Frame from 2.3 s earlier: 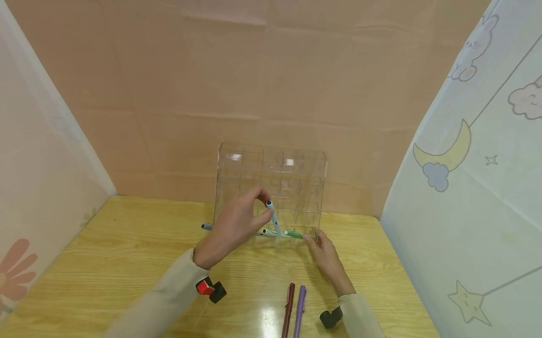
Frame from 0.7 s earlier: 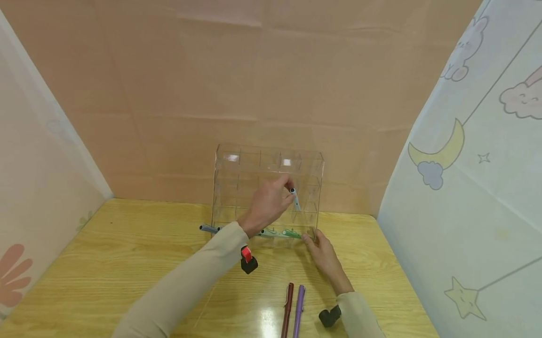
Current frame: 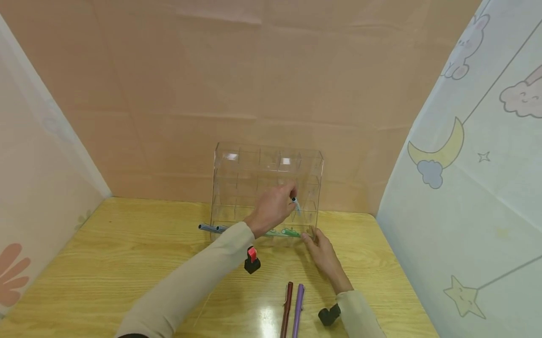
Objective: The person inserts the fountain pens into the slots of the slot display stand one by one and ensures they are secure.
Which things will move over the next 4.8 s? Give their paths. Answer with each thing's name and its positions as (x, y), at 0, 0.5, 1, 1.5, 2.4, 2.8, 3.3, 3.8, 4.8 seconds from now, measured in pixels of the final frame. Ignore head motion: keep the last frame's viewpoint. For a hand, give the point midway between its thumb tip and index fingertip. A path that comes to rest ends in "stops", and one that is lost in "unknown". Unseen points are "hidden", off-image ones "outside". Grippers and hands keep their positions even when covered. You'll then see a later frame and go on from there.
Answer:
left hand: (300, 203) (294, 206) (293, 205) (293, 208) (300, 194) (294, 209) (286, 228) (286, 259) (294, 296)

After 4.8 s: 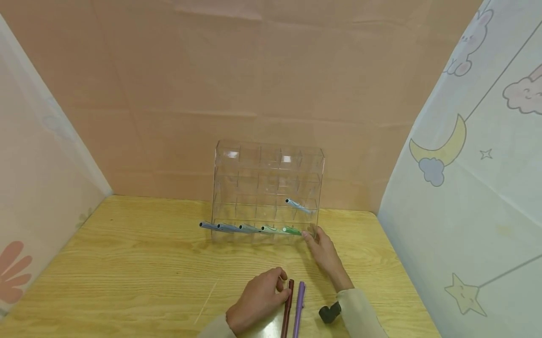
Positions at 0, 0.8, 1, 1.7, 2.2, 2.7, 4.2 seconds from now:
dark red fountain pen: (287, 309) (273, 308) (271, 308) (270, 294) (271, 276) (262, 239) (262, 193)
left hand: (293, 292) (289, 296) (286, 297) (282, 285) (277, 272) (266, 243) (268, 194)

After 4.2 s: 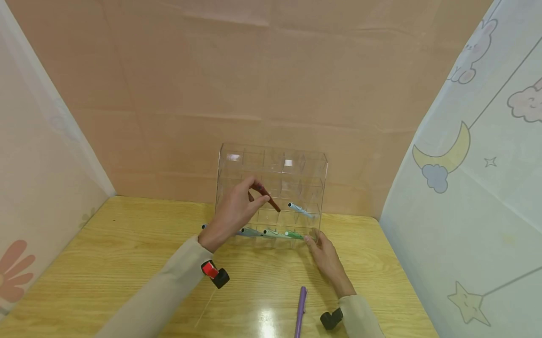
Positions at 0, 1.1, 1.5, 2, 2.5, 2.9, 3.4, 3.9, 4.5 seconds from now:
dark red fountain pen: (266, 196) (276, 200) (276, 202) (276, 204) (280, 209) stops
left hand: (271, 197) (279, 204) (281, 207) (282, 209) (282, 209) (282, 209) (278, 206) (278, 207) (272, 200)

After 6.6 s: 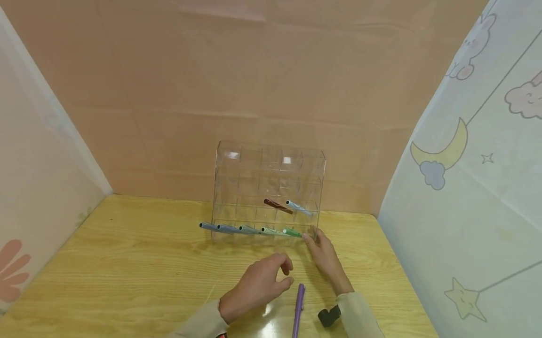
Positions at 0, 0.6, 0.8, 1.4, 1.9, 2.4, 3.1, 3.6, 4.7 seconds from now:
purple fountain pen: (298, 312) (298, 312) (298, 312) (297, 313) (288, 314) (283, 307) (273, 300) (276, 299) (264, 265)
left hand: (297, 282) (305, 292) (306, 293) (308, 299) (303, 292) (300, 286) (296, 282) (291, 279) (266, 246)

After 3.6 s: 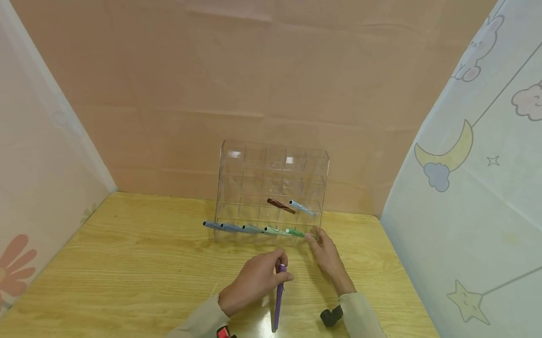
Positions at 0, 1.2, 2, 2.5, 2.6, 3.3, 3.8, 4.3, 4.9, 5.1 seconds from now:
purple fountain pen: (279, 299) (267, 264) (255, 229) (244, 206) (244, 205) (248, 194) (252, 198) (257, 202) (261, 204) (263, 205)
left hand: (293, 279) (270, 245) (250, 218) (239, 198) (238, 196) (242, 188) (247, 193) (253, 199) (257, 202) (257, 202)

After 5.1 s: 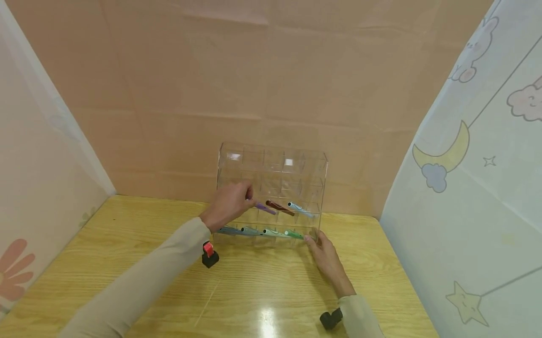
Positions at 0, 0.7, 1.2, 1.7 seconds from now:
left hand: (256, 203) (256, 204) (250, 203) (234, 207)

